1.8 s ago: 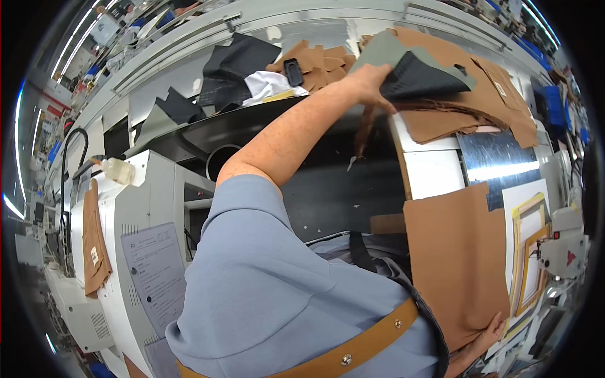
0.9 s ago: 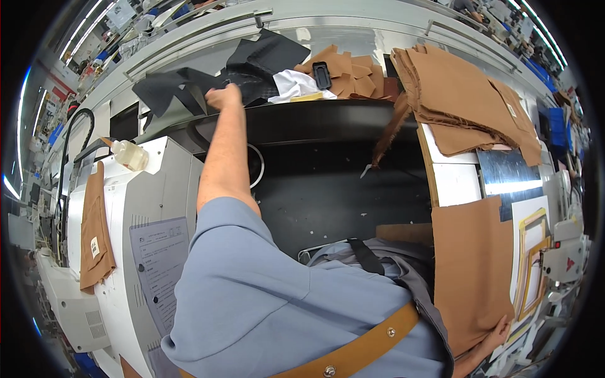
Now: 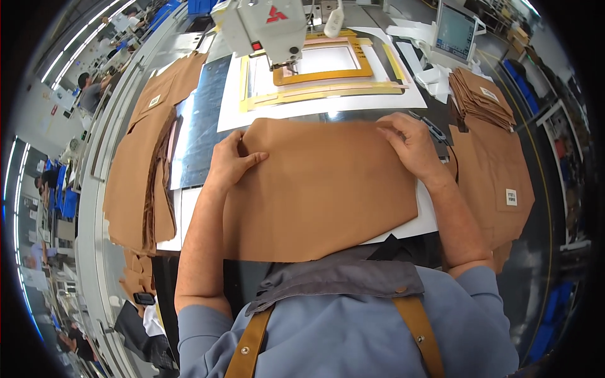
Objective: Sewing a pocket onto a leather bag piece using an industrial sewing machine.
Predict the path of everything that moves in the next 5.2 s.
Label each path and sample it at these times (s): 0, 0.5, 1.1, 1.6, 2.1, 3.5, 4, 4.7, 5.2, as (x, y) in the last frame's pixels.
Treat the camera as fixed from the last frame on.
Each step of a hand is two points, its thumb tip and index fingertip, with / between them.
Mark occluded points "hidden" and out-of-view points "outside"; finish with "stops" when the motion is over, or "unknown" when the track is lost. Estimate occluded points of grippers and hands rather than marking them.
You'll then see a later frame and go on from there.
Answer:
large brown bag panel: (321, 187) (321, 157) (327, 138) (328, 103) (324, 86) (330, 68) (329, 70) (319, 73) (317, 72)
left hand: (264, 153)/(249, 138) (253, 104)/(248, 111) (262, 86)/(255, 90) (257, 62)/(250, 56) (256, 96)/(247, 82) (267, 96)/(259, 83) (268, 104)/(258, 84) (273, 114)/(259, 95) (271, 114)/(248, 101)
right hand: (379, 130)/(383, 125) (375, 93)/(382, 97) (372, 75)/(380, 79) (360, 43)/(366, 46) (376, 75)/(379, 61) (383, 80)/(384, 67) (394, 74)/(391, 65) (405, 104)/(402, 84) (401, 105)/(398, 83)

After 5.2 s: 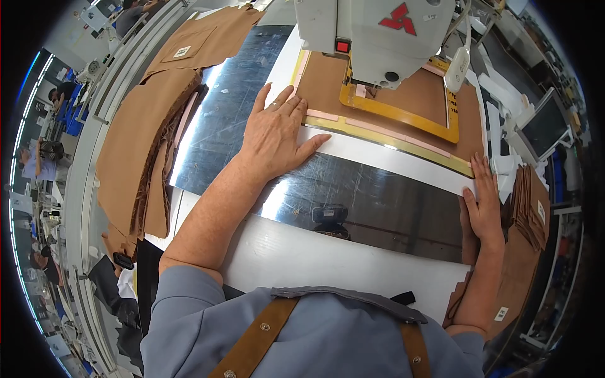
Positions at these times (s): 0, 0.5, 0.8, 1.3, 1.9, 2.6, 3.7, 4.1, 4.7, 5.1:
left hand: (325, 135)/(301, 101) (327, 136)/(300, 94) (325, 105)/(305, 79) (333, 73)/(318, 54) (320, 101)/(311, 70) (301, 127)/(298, 90) (295, 126)/(303, 107) (292, 117)/(293, 112) (283, 110)/(281, 108) (292, 122)/(288, 117)

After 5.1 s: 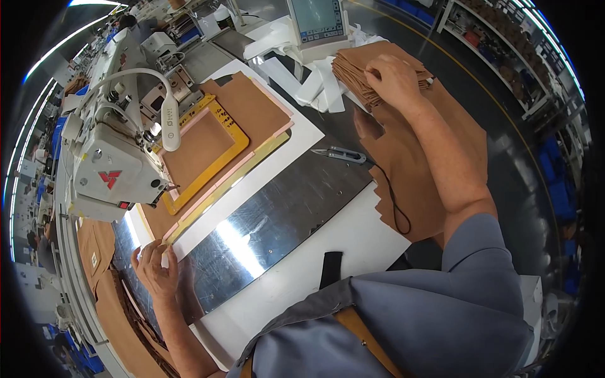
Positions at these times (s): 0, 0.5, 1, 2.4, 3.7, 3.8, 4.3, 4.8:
brown pocket with BIMBA Y LOLA label: (386, 66) (248, 173) (256, 178) (201, 152) (199, 156) (199, 154) (205, 153) (206, 155)
left hand: (167, 249)/(164, 247) (249, 230)/(237, 208) (245, 237)/(245, 224) (202, 202)/(189, 188) (203, 208)/(185, 190) (203, 208)/(184, 191) (175, 225)/(172, 206) (155, 189)/(154, 182)
right hand: (366, 77)/(371, 72) (263, 198)/(263, 191) (227, 161)/(228, 146) (168, 140)/(172, 135) (170, 144)/(169, 141) (172, 146)/(171, 143) (172, 148)/(173, 142) (168, 149)/(168, 140)

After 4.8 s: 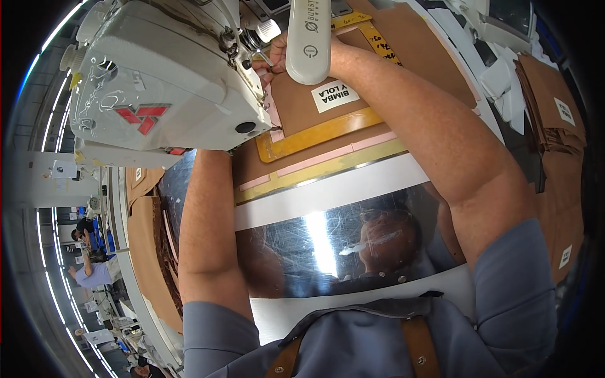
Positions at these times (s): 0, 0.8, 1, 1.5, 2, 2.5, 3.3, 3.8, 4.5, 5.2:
brown pocket with BIMBA Y LOLA label: (323, 90) (319, 92) (321, 92) (320, 95) (321, 98) (322, 100) (332, 92) (335, 96) (337, 92) (335, 86)
left hand: (237, 112)/(239, 102) (242, 100)/(246, 92) (246, 96)/(249, 87) (256, 83)/(261, 75) (235, 100)/(242, 91) (281, 175)/(276, 152) (305, 164)/(287, 133) (312, 165)/(291, 133) (330, 166)/(297, 130) (334, 160)/(301, 123)
right hand: (270, 66)/(272, 54) (277, 67)/(275, 61) (276, 62)/(275, 57) (277, 74)/(273, 67) (277, 77)/(274, 63) (282, 76)/(281, 69) (290, 96)/(285, 71) (296, 112)/(286, 72) (300, 108)/(287, 71) (295, 106)/(284, 69)

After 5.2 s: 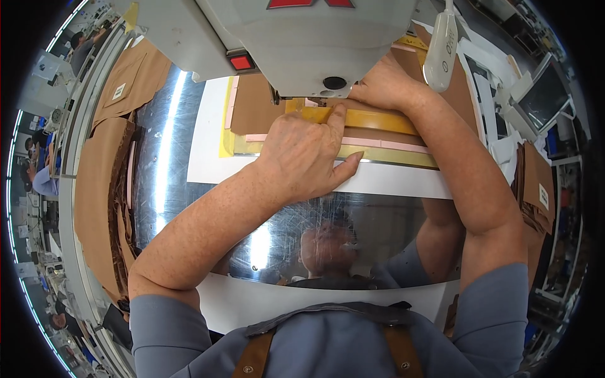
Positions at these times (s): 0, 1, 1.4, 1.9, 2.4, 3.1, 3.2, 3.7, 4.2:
large brown bag panel: (458, 99) (460, 130) (464, 142) (467, 155) (462, 205) (461, 203) (460, 203) (452, 227) (393, 234)
brown pocket with BIMBA Y LOLA label: (380, 91) (372, 128) (375, 151) (374, 167) stops
left hand: (357, 155)/(335, 108) (319, 212)/(321, 159) (315, 241)/(321, 181) (335, 218)/(333, 157) (326, 176)/(322, 127) (320, 174)/(317, 128) (320, 174)/(317, 128) (322, 172)/(315, 127) (327, 174)/(321, 125)
right hand: (329, 89)/(331, 52) (346, 107)/(336, 82) (344, 132)/(336, 104) (343, 156)/(335, 122) (420, 121)/(425, 111) (422, 120)/(433, 121) (421, 119)/(434, 120) (395, 140)/(402, 121) (364, 150)/(375, 121)

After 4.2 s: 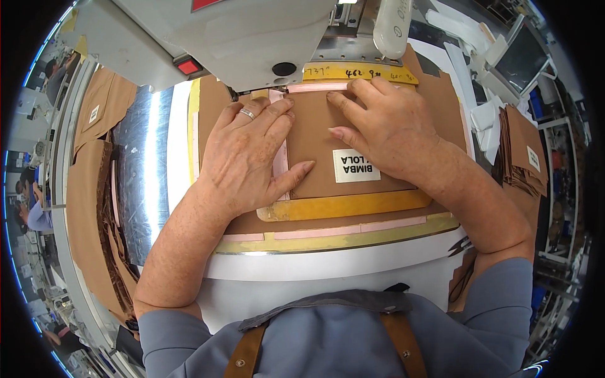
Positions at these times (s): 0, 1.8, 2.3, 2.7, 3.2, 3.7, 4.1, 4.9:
large brown bag panel: (378, 215) (407, 199) (377, 198) (358, 198) (348, 201) (346, 200) (334, 101) (339, 100)
brown pocket with BIMBA Y LOLA label: (348, 146) (302, 147) (270, 149) (248, 152) (239, 155) stops
left hand: (301, 163)/(288, 115) (247, 166)/(235, 122) (220, 161)/(207, 127) (202, 158)/(188, 130) (239, 135)/(239, 112) (265, 134)/(280, 111) (268, 130)/(285, 105) (266, 132)/(285, 106)
right hand: (336, 134)/(343, 103) (353, 140)/(357, 103) (326, 145)/(329, 106) (302, 151)/(308, 111) (289, 154)/(297, 112) (313, 147)/(299, 134) (310, 191)/(307, 186) (316, 204)/(306, 197)

